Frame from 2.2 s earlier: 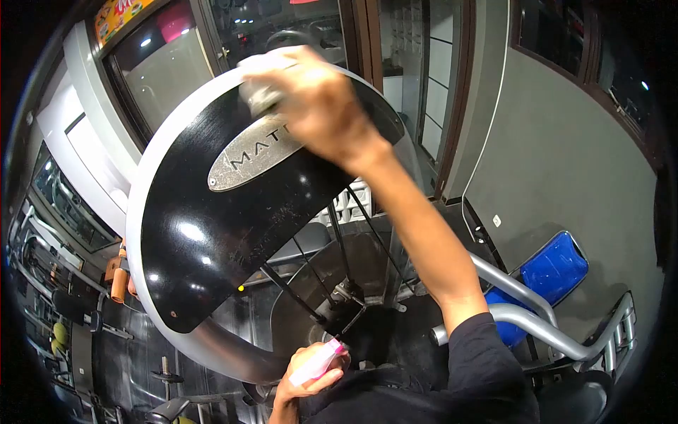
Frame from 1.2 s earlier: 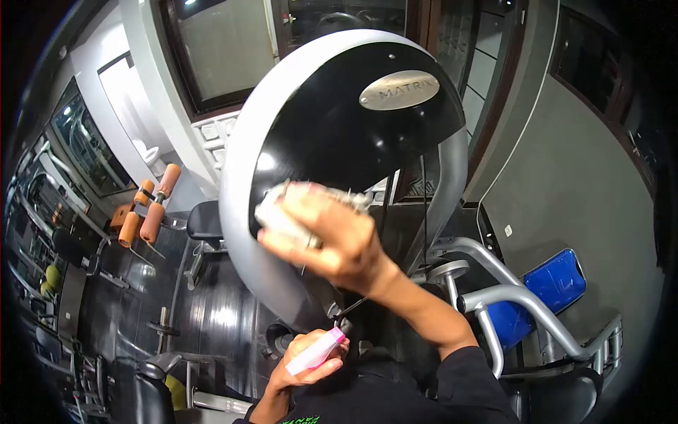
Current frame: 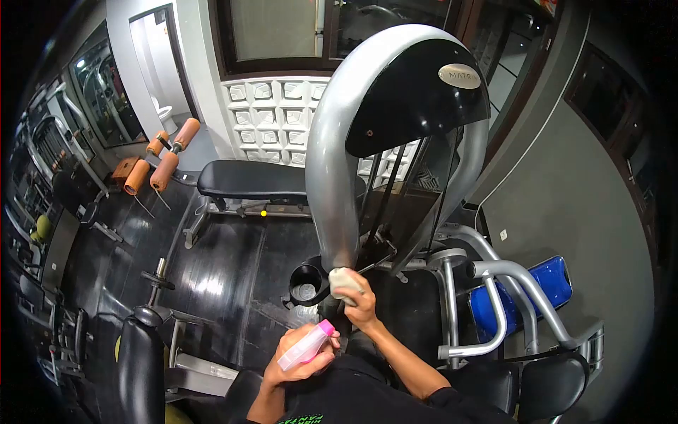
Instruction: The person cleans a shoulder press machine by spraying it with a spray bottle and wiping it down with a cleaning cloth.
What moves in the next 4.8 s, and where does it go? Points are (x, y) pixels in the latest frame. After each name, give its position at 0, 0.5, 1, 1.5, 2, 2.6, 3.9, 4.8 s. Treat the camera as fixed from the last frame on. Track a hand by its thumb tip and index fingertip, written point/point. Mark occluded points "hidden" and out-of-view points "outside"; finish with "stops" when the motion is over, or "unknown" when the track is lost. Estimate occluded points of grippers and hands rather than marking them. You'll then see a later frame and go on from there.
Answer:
off-white cleaning cloth: (343, 284) (358, 180) (388, 198) (348, 233) (372, 255) (336, 304) (300, 268) (350, 225)
left hand: (333, 354)/(335, 336) (328, 363)/(329, 348) (333, 362)/(334, 345) (333, 359)/(336, 340) (323, 352)/(322, 333) (324, 340)/(321, 320) (319, 353)/(315, 331) (318, 351)/(313, 331)
right hand: (348, 295)/(341, 283) (359, 180)/(378, 156) (389, 200)/(402, 183) (353, 250)/(352, 227) (370, 262)/(389, 241) (343, 311)/(345, 290) (309, 283)/(296, 269) (337, 242)/(358, 208)

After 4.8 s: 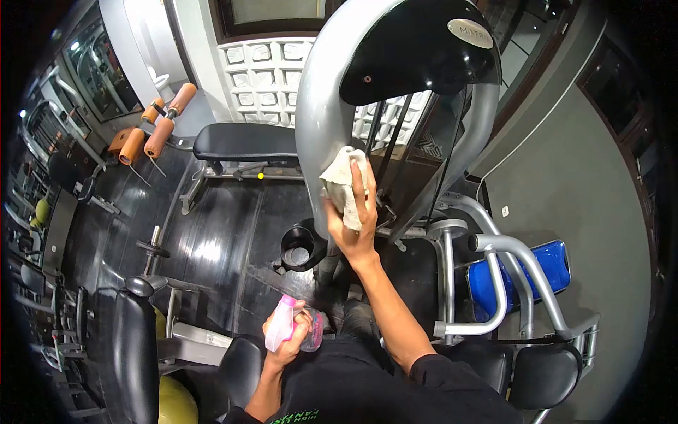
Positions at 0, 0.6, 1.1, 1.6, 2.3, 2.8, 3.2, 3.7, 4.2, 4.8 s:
off-white cleaning cloth: (344, 182) (311, 242) (310, 250) (288, 242) (335, 175) (386, 205) (346, 228) (380, 114) (352, 247) (362, 226)
pink spray bottle: (291, 324) (285, 319) (279, 319) (284, 316) (302, 322) (299, 323) (306, 330) (313, 334) (317, 330) (303, 336)
left hand: (306, 323)/(301, 301) (301, 315)/(295, 294) (294, 314)/(287, 292) (301, 312)/(295, 291) (328, 318)/(323, 298) (319, 320)/(317, 299) (331, 325)/(326, 306) (337, 330)/(335, 311) (337, 327)/(336, 308) (327, 334)/(324, 317)
right hand: (329, 201)/(353, 164) (315, 257)/(311, 239) (316, 262)/(301, 238) (296, 251)/(283, 231) (335, 193)/(337, 173) (381, 213)/(392, 194) (343, 240)/(350, 222) (373, 114)/(371, 106) (352, 249)/(356, 234) (355, 230)/(361, 216)

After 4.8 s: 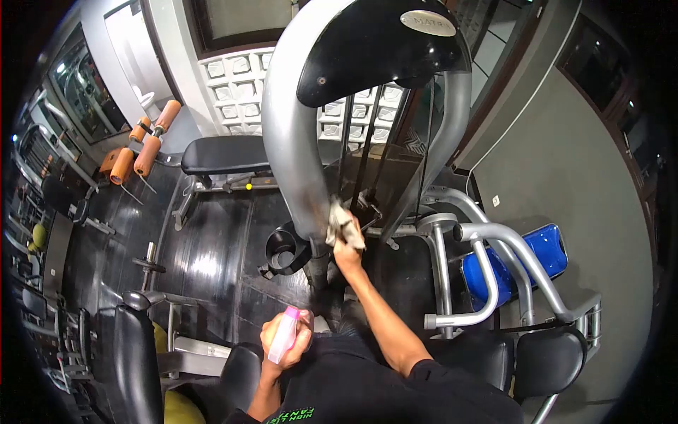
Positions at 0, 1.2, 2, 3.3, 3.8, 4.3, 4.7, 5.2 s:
off-white cleaning cloth: (342, 225) (311, 278) (306, 279) (275, 253) (342, 223) (342, 266) (369, 232) (342, 125)
pink spray bottle: (286, 334) (279, 336) (265, 340) (268, 339) (283, 317) (308, 297) (330, 279) (346, 242)
left hand: (309, 331)/(305, 314) (298, 329)/(294, 314) (283, 332)/(276, 317) (286, 331)/(280, 317) (308, 323)/(298, 296) (326, 311)/(320, 275) (342, 292)/(345, 263) (361, 257)/(360, 232)
right hand: (336, 229)/(340, 215) (309, 274)/(321, 265) (301, 278)/(308, 272) (292, 252)/(290, 237) (337, 230)/(343, 206) (338, 271)/(339, 256) (378, 226)/(369, 219) (341, 117)/(339, 101)

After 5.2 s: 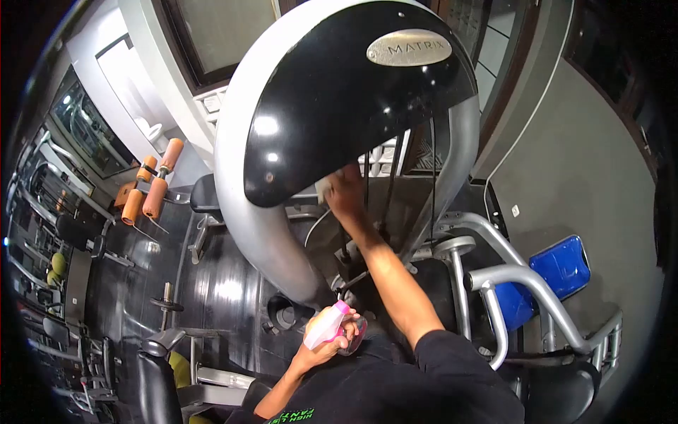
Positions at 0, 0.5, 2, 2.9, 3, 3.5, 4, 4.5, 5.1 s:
off-white cleaning cloth: (326, 188) (350, 243) (402, 222) (475, 115) (473, 131) (481, 177) (486, 181) (486, 177) (468, 120)
pink spray bottle: (334, 326) (356, 298) (380, 262) (398, 246) (400, 239) (439, 193) (443, 173) (432, 178) (416, 202)
left hand: (346, 345)/(351, 311) (373, 310)/(371, 285) (391, 271)/(392, 251) (414, 249)/(412, 231) (417, 243)/(413, 224) (454, 193)/(452, 180) (459, 165)/(451, 166) (446, 168)/(440, 167) (434, 201)/(430, 197)
right hand: (325, 177)/(319, 160) (351, 244)/(347, 229) (410, 220)/(404, 209) (473, 136)/(479, 111) (474, 148)/(480, 124) (483, 178)/(491, 165) (488, 183)/(497, 172) (487, 178)/(499, 166) (468, 136)/(477, 114)

